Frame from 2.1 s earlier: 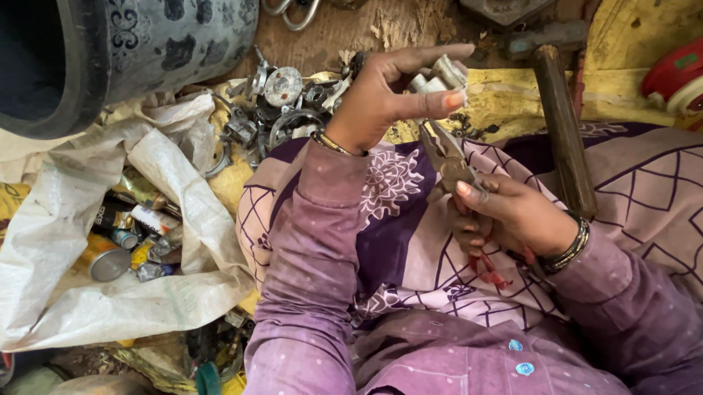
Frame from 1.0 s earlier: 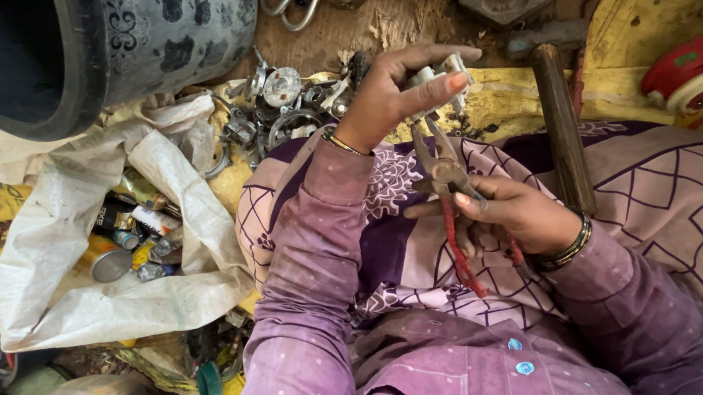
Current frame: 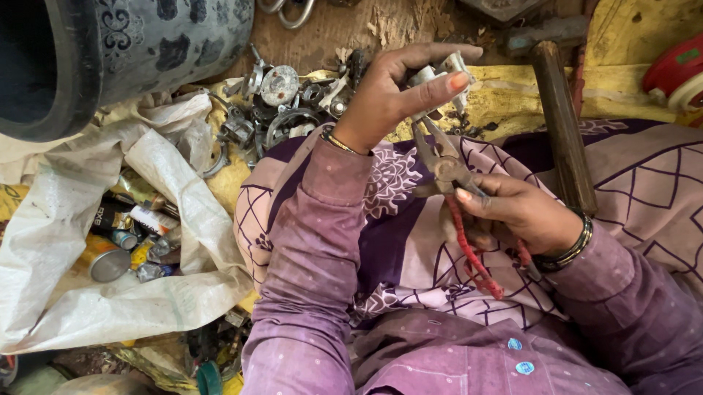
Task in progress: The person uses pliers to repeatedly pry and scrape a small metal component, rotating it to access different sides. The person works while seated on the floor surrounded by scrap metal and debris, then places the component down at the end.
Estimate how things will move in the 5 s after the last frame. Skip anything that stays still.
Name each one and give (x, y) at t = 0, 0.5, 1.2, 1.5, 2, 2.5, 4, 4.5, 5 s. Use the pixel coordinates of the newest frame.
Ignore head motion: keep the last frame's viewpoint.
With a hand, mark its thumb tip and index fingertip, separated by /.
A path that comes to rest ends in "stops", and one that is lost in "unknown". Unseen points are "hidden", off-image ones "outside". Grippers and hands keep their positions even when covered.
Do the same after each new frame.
small silver metal component: (444, 83) (449, 79) (457, 84) (419, 64) (420, 84) (435, 72) (438, 91) (443, 95) (447, 100)
red-handled pliers: (450, 178) (456, 178) (469, 163) (468, 151) (445, 178) (458, 156) (455, 171) (460, 174) (467, 164)
left hand: (460, 87)/(475, 55) (464, 86)/(478, 62) (455, 75)/(449, 39) (402, 44)/(432, 38) (421, 42)/(433, 42) (432, 49)/(444, 44) (440, 62)/(453, 67) (448, 68)/(461, 73) (444, 67)/(447, 80)
right hand: (465, 194)/(446, 207) (467, 180)/(461, 210) (463, 182)/(452, 182) (465, 188)/(440, 156) (453, 203)/(433, 203) (465, 184)/(439, 175) (471, 187)/(444, 189) (463, 193)/(454, 213) (456, 179)/(459, 200)

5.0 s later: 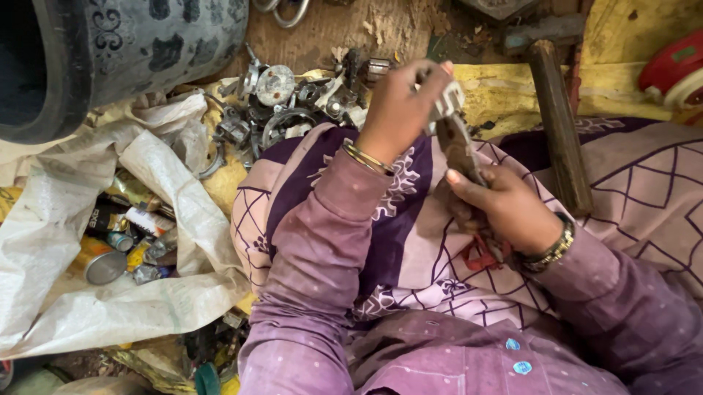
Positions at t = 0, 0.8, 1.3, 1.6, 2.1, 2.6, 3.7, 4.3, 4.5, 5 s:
small silver metal component: (444, 99) (435, 85) (436, 89) (437, 90) (461, 76) (510, 18) outside hidden hidden hidden
red-handled pliers: (464, 162) (453, 172) (451, 174) (454, 174) (466, 164) (518, 115) (573, 100) (682, 13) outside outside
left hand: (441, 66)/(444, 79) (434, 57)/(446, 63) (436, 64)/(444, 65) (437, 66)/(445, 65) (461, 47)/(472, 51) outside outside (313, 82)/(273, 65) (300, 96)/(272, 89) outside
right hand: (453, 178)/(456, 199) (456, 191)/(433, 202) (457, 192)/(437, 209) (458, 188)/(445, 212) (476, 166)/(470, 194) (522, 114)/(534, 140) (573, 89)/(555, 95) (624, 26)/(639, 12) outside outside

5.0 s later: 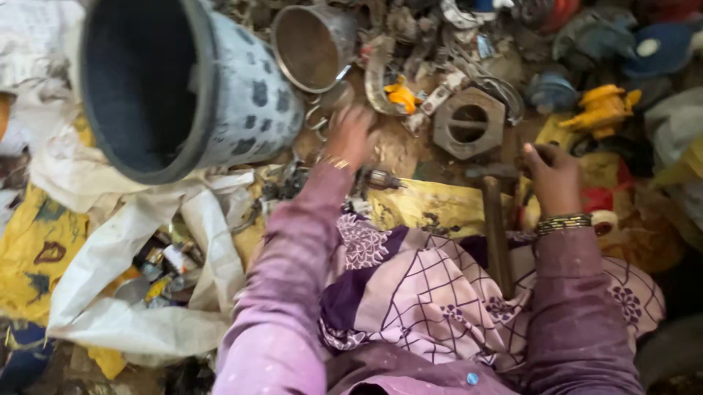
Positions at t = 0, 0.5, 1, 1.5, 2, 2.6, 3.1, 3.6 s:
red-handled pliers: (567, 151) (554, 160) (554, 160) (554, 160) (554, 160) (554, 160) (554, 160) hidden
small orange and metal regulator piece: (401, 97) (399, 92) (407, 58) (510, 39) stops
blue-grey gas regulator: (550, 92) (550, 92) (550, 92) (552, 92) (542, 118) (532, 124) (492, 107) (452, 90)
left hand: (383, 129)/(375, 104) (414, 106)/(408, 87) (419, 44)/(391, 31) (555, 97)/(594, 66) (532, 130)/(568, 82) (542, 88)/(532, 74) (559, 112)/(566, 100) (438, 75)/(443, 66)
right hand: (521, 136)/(521, 140) (506, 147)/(509, 147) (493, 153)/(496, 151) (487, 161)/(492, 156) (460, 180)/(474, 176) (460, 165)/(470, 162) (455, 163)/(460, 160) (473, 157)/(482, 154)

